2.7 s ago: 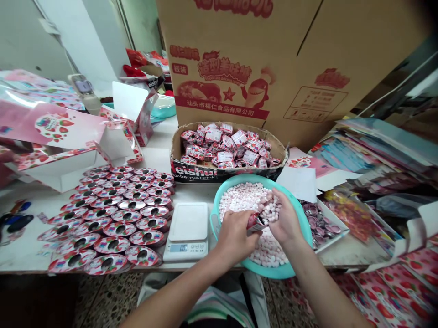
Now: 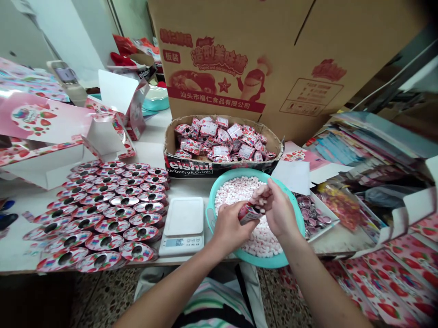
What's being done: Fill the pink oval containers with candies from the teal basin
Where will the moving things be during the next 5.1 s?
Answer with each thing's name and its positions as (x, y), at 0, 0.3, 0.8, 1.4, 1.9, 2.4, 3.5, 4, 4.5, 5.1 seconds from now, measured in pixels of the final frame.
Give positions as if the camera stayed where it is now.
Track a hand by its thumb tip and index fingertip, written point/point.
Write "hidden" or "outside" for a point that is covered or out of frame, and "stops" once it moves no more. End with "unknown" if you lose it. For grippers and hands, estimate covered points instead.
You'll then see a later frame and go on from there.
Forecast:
pink oval container: (248, 213) (248, 215) (242, 212) (242, 209) (241, 208) (242, 211) (241, 212) (241, 210) (237, 205) (228, 203)
handful of pale pink candies: hidden hidden hidden hidden (272, 197) (254, 192) (248, 194) (251, 190) hidden hidden
left hand: (258, 221)/(256, 211) (259, 224)/(255, 212) (248, 221)/(246, 204) (248, 217)/(245, 202) (247, 213)/(243, 200) (244, 219)/(246, 202) (246, 219)/(246, 204) (246, 218)/(245, 202) (246, 213)/(238, 199) (237, 209)/(227, 194)
right hand: (268, 179)/(260, 193) (265, 178)/(256, 193) (281, 187)/(274, 195) (243, 219)/(249, 227) (270, 185)/(274, 190) (256, 179)/(254, 184) (253, 178)/(252, 190) (259, 175)/(257, 187) (273, 187)/(268, 189) (269, 210)/(267, 205)

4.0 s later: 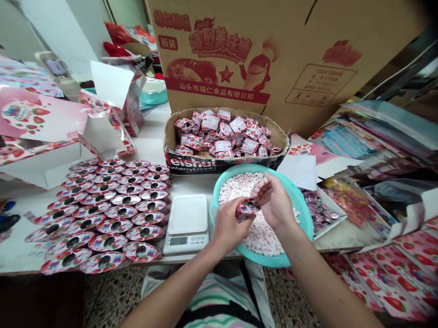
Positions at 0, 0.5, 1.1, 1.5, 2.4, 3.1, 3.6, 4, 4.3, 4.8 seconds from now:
pink oval container: (247, 209) (243, 204) (234, 203) (179, 212) (188, 210) (188, 210) (188, 206) (232, 185) (240, 186) (237, 189)
left hand: (252, 216)/(251, 200) (253, 213)/(244, 197) (244, 209)/(233, 193) (187, 215)/(178, 204) (184, 213)/(174, 197) (181, 213)/(177, 204) (188, 211)/(184, 201) (218, 190)/(229, 178) (227, 186)/(240, 176) (225, 190)/(239, 179)
right hand: (267, 173)/(265, 185) (282, 185)/(276, 187) (276, 208)/(273, 202) (271, 212)/(269, 205) (271, 213)/(269, 209) (269, 214)/(267, 213) (269, 212)/(266, 211) (271, 210)/(265, 208) stops

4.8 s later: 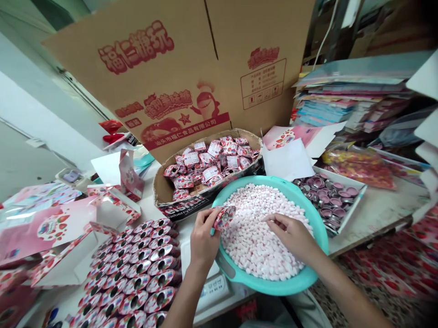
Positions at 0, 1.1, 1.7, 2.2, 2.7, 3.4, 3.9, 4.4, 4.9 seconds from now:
pink oval container: (224, 219) (184, 258) (190, 253) (191, 253) (192, 253) (189, 256) (188, 256) (178, 236) (219, 215)
left hand: (215, 224)/(222, 208) (191, 263)/(182, 250) (196, 260)/(189, 249) (197, 259)/(191, 248) (198, 260)/(192, 250) (183, 262)/(176, 251) (192, 263)/(182, 248) (184, 238)/(176, 226) (208, 223)/(220, 206)
right hand: (269, 222)/(264, 225) (272, 229)/(273, 226) (272, 229)/(273, 225) (271, 229)/(273, 226) (270, 228)/(272, 225) (271, 228)/(273, 226) (271, 229)/(272, 225) (269, 227)/(269, 226) (268, 225)/(264, 224)

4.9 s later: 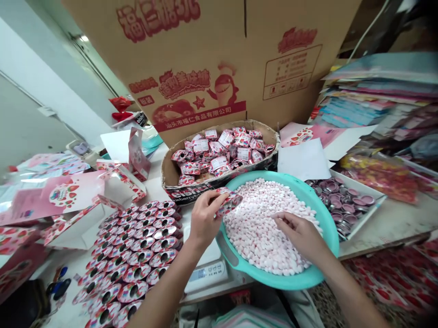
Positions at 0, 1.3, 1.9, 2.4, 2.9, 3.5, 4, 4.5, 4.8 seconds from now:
pink oval container: (228, 204) (187, 234) (194, 235) (194, 237) (192, 236) (192, 236) (195, 232) (225, 203) (226, 203)
left hand: (215, 210)/(229, 195) (193, 239)/(186, 226) (197, 241)/(191, 231) (200, 244)/(190, 230) (188, 247)/(178, 233) (188, 246)/(180, 234) (198, 237)/(194, 226) (219, 204)/(227, 196) (218, 205)/(229, 195)
right hand: (276, 219)/(270, 218) (278, 222)/(276, 220) (279, 223)/(278, 219) (279, 223)/(279, 219) (279, 224)/(279, 221) (279, 223)/(279, 221) (278, 224)/(277, 221) (275, 220)/(272, 221) (275, 218)/(271, 222)

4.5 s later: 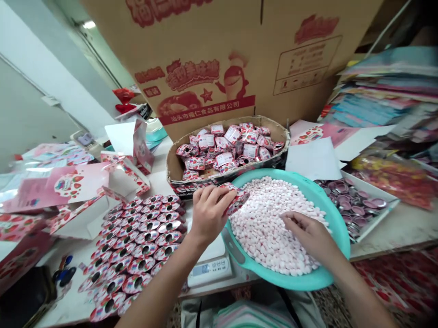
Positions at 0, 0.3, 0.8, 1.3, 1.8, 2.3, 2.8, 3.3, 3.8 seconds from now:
pink oval container: (235, 200) (235, 199) (221, 194) (193, 222) (192, 236) (201, 235) (201, 233) (197, 234) (197, 234)
left hand: (228, 200)/(236, 193) (226, 201)/(237, 192) (230, 199)/(222, 186) (202, 227)/(192, 215) (198, 242)/(192, 230) (202, 243)/(200, 229) (202, 242)/(201, 228) (195, 236)/(186, 222) (182, 233)/(179, 225)

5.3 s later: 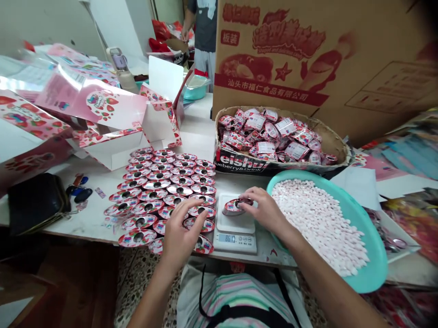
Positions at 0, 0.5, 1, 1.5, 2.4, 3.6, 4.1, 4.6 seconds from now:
pink oval container: (237, 207) (239, 206) (239, 206) (241, 207) (239, 207) (113, 228) (111, 227) (110, 210)
left hand: (204, 212)/(204, 204) (219, 205)/(221, 197) (236, 199)/(234, 193) (254, 213)/(247, 193) (248, 208)/(237, 190) (111, 237)/(119, 220) (114, 234)/(104, 215) (103, 219)/(101, 199)
right hand: (241, 202)/(239, 201) (321, 214)/(314, 214) (330, 228)/(320, 228) (326, 230)/(318, 231) (312, 235)/(307, 234) unknown

